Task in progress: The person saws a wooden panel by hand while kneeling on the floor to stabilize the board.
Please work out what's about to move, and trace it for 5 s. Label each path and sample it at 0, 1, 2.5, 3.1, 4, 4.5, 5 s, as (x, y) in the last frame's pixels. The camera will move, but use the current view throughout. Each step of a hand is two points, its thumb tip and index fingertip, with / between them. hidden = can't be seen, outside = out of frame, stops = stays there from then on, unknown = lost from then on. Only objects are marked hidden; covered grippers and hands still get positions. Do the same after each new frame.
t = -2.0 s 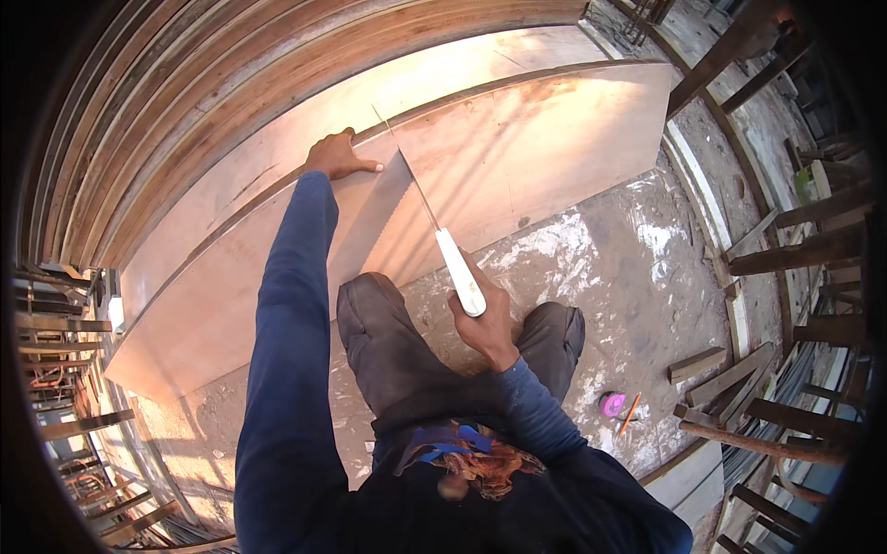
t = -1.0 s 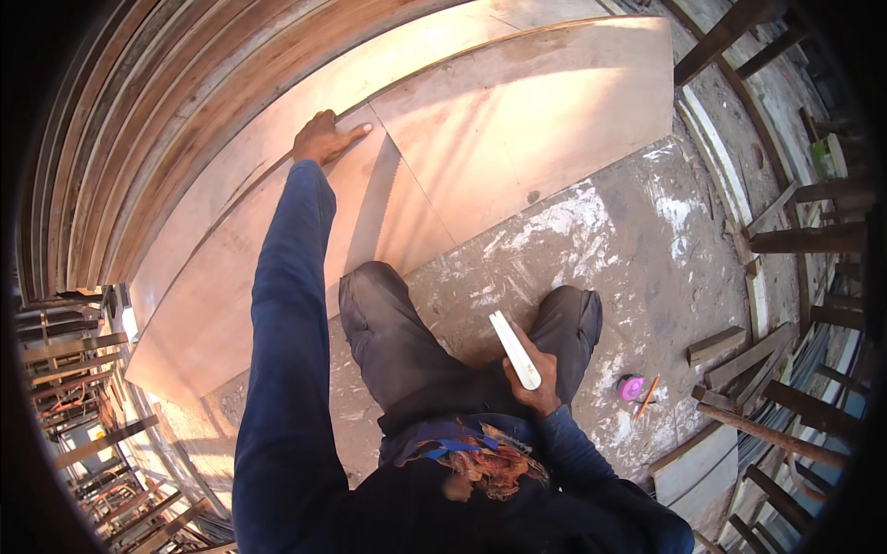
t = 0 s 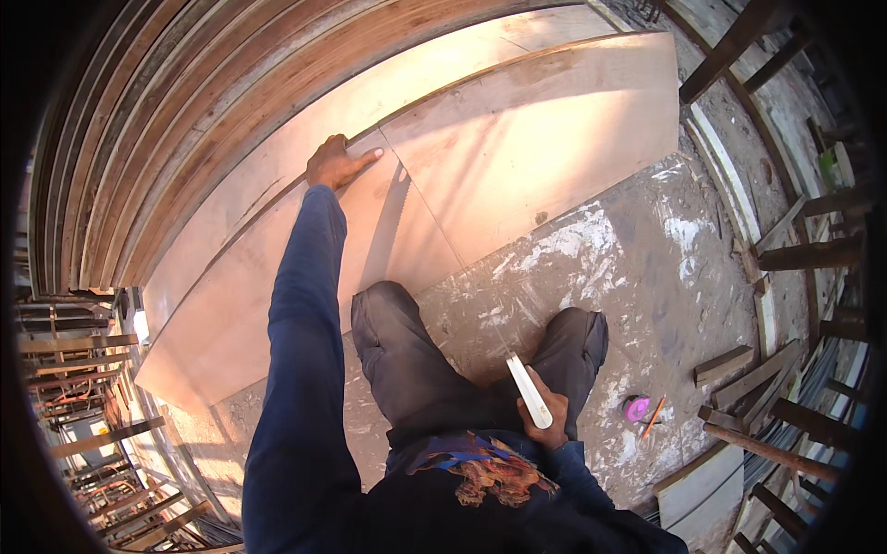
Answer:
hand saw with white handle: (485, 307) (465, 305) (445, 262) (476, 331) (447, 268) (460, 288) (461, 282)
large plywood panel: (420, 198) (423, 217) (429, 218) (434, 222) stops
left hand: (384, 154)/(344, 146) (397, 175)/(350, 163) (404, 183)/(359, 162) (401, 180)/(356, 167) (409, 187)/(363, 169) stops
right hand: (521, 395)/(527, 364) (505, 373)/(507, 334) (492, 328)/(497, 291) (515, 388)/(522, 354) (486, 316)/(486, 277) (494, 336)/(498, 300) (497, 336)/(498, 301)

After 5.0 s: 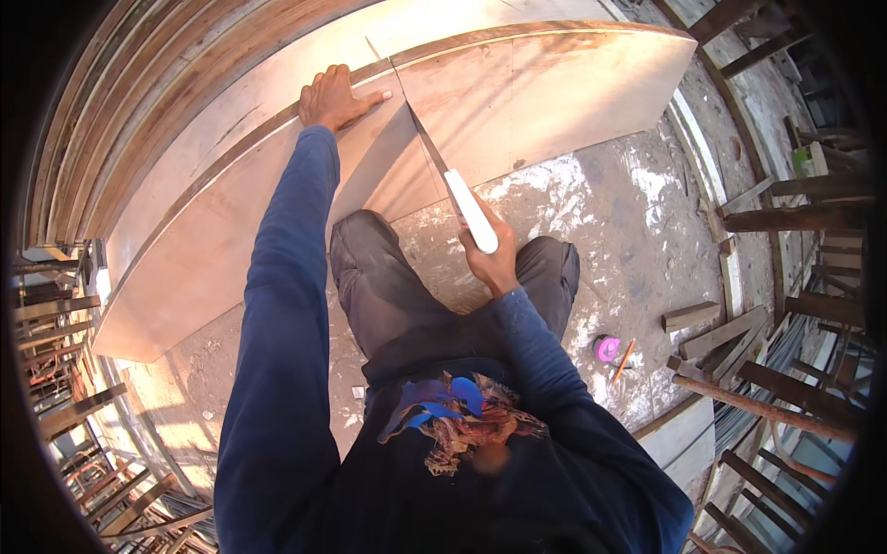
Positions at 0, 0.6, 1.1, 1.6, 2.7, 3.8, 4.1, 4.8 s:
hand saw with white handle: (442, 163) (465, 222) (470, 233) (477, 217) (566, 434) (593, 417) stops
large plywood panel: (416, 136) (415, 130) (416, 131) (413, 139) (405, 128) (395, 136) (406, 133) (419, 149)
short dark wooden block: (690, 316) (690, 316) (690, 316) (690, 316) (690, 316) (637, 283) (494, 262) (420, 276)
left hand: (390, 96)/(347, 83) (389, 94)/(347, 79) (389, 92)/(346, 80) (377, 91)/(335, 74) (363, 77)/(327, 60) (358, 88)/(317, 68) (368, 86)/(323, 65) (379, 140)/(329, 114)
right hand: (471, 242)/(473, 207) (502, 319)/(505, 281) (506, 331)/(509, 293) (486, 299)/(489, 256) (490, 451)/(521, 440) (620, 318)/(618, 313) (507, 316)/(501, 301) (460, 84)/(489, 69)

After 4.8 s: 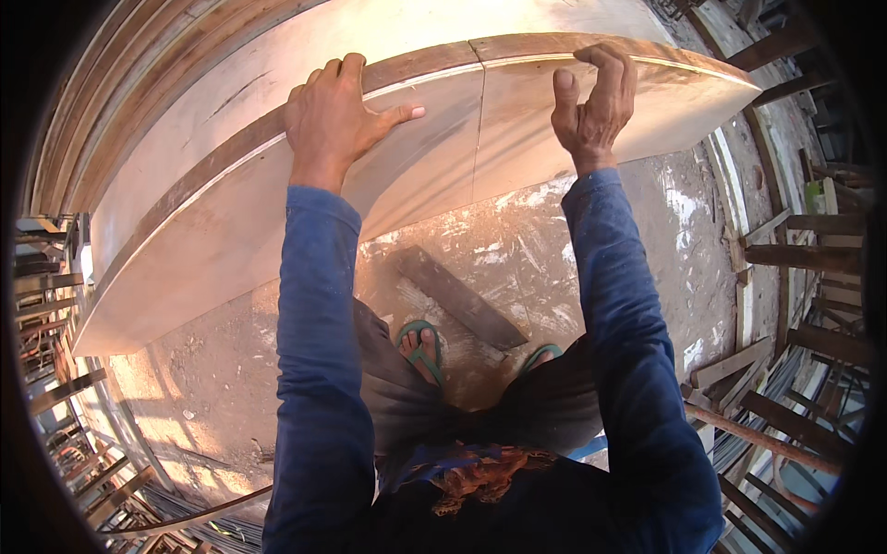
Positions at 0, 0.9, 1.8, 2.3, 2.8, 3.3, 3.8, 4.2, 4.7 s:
large plywood panel: (478, 138) (492, 184) (474, 147) (478, 162) (471, 153) (472, 134) (502, 162) (493, 153) (477, 161)
short dark wooden block: (459, 298) (456, 302) (459, 229) (449, 217) (445, 231) (454, 234) hidden hidden hidden
left hand: (424, 120)/(360, 79) (427, 199)/(424, 129) (395, 144)/(397, 90) (396, 172)/(406, 115) (390, 148)/(397, 99) (411, 134)/(390, 78) (409, 179)/(384, 109) (402, 182)/(381, 99) (319, 230)/(259, 190)
right hand: (547, 66)/(579, 56) (461, 318)/(472, 290) (442, 280)/(487, 249) (442, 256)/(469, 230) (440, 266)/(467, 236) (472, 266)/(495, 252) (596, 45)/(632, 31) (578, 58)/(606, 95) (573, 61)/(610, 104)

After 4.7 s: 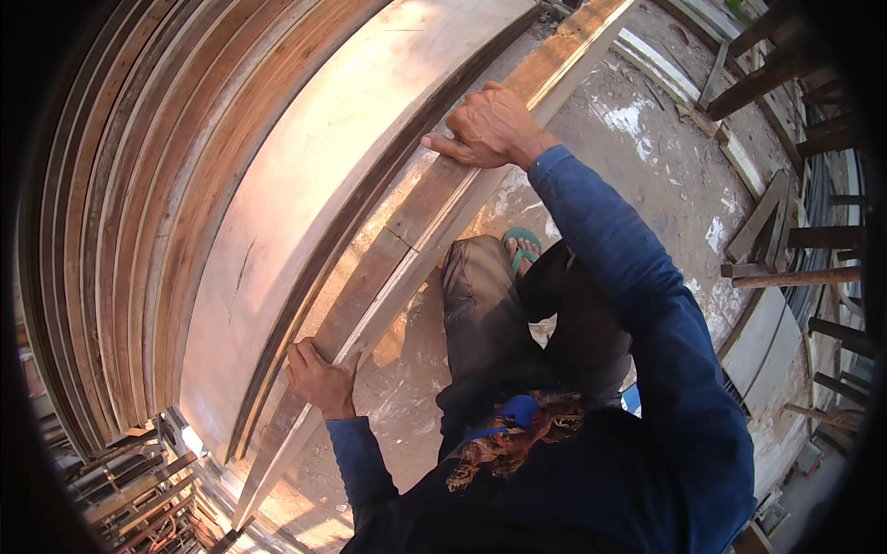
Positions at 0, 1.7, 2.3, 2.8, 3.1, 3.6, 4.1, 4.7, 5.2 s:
hand saw with white handle: (632, 397) (633, 384) (720, 357) (550, 257) (455, 260) (395, 233) (487, 311) (500, 310) (487, 316)
large plywood panel: (419, 253) (401, 184) (398, 206) (403, 203) (397, 207) (403, 208) stops
left hand: (361, 341)/(312, 341) (336, 235)/(294, 206) (325, 207)/(290, 201) (342, 201)/(296, 196) (345, 201)/(299, 194) (349, 200)/(304, 197) (354, 195)/(314, 181) (352, 197)/(304, 189) (354, 196)/(308, 186)
right hand: (427, 143)/(478, 141) (579, 410)/(591, 410) (665, 393)/(681, 394) (584, 306)/(591, 258) (512, 299)/(508, 261) (456, 273)/(442, 223) (563, 331)/(555, 296) stops

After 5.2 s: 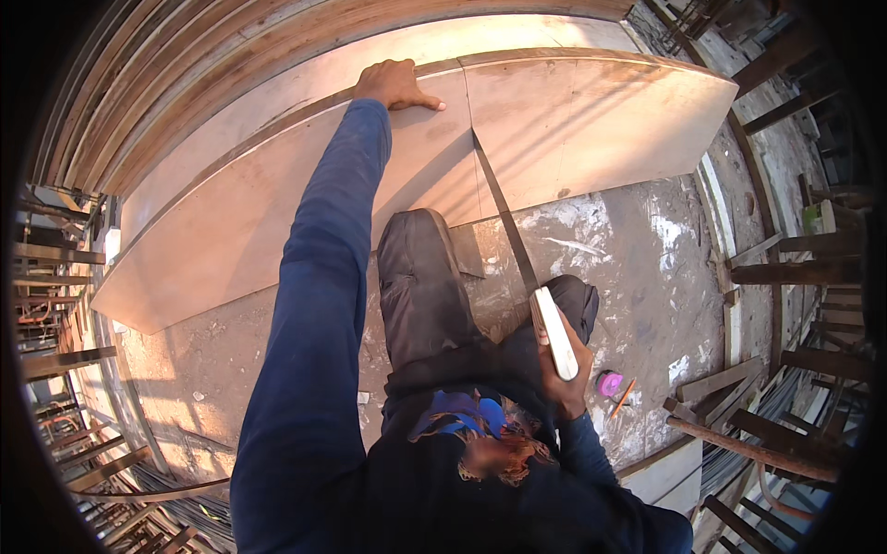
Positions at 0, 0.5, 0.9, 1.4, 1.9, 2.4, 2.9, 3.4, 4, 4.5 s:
hand saw with white handle: (520, 256) (524, 263) (530, 278) (531, 277) (526, 276) (521, 267) (523, 271) (524, 275) (530, 286) (524, 284)
left hand: (444, 112)/(408, 79) (439, 109)/(407, 69) (437, 100)/(407, 67) (434, 97)/(404, 61) (432, 98)/(401, 61) (428, 92)/(400, 62) (425, 92)/(399, 66) (427, 91)/(399, 73) (426, 97)/(396, 77) (426, 91)/(399, 70)
right hand: (546, 340)/(553, 298) (549, 341)/(555, 295) (550, 354)/(558, 319) (550, 354)/(557, 321) (547, 359)/(553, 322) (543, 348)/(549, 312) (548, 350)/(552, 318) (546, 354)/(551, 317) (554, 368)/(561, 329) (551, 364)/(555, 326)

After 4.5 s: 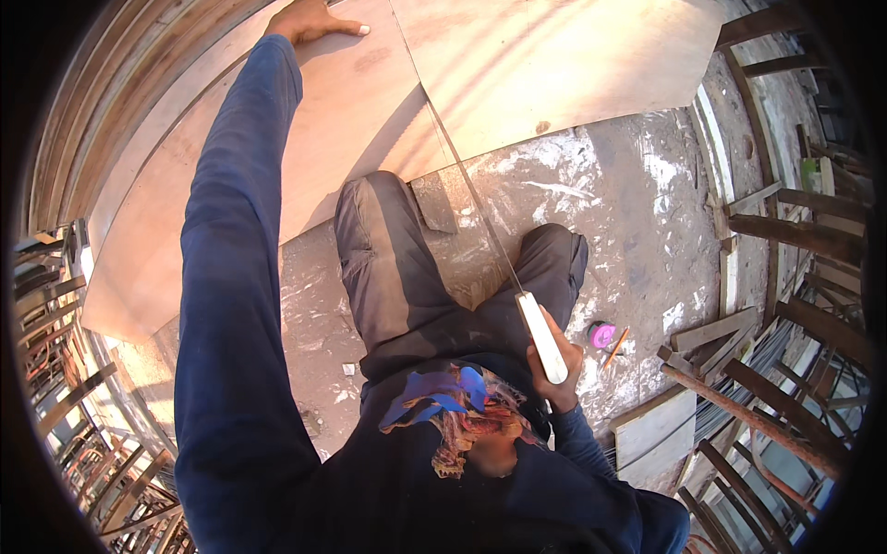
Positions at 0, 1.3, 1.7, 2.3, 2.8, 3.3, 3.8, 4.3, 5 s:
hand saw with white handle: (500, 252) (446, 130) (440, 133) (443, 125) (442, 126) (452, 145) (444, 131) (451, 131) (489, 239)
left hand: (365, 33)/(334, 14) (360, 43)/(325, 6) (355, 34)/outside (363, 44)/(326, 14) (367, 47)/(328, 14) (388, 72)/(341, 33) (373, 56)/(327, 15) (365, 38)/(323, 14) (359, 10)/(319, 3)
right hand: (535, 343)/(538, 302) (473, 208)/(475, 176) (467, 210)/(471, 172) (471, 201)/(472, 166) (472, 198)/(475, 166) (469, 213)/(480, 184) (471, 202)/(477, 162) (474, 187)/(481, 157) (518, 317)/(522, 280)

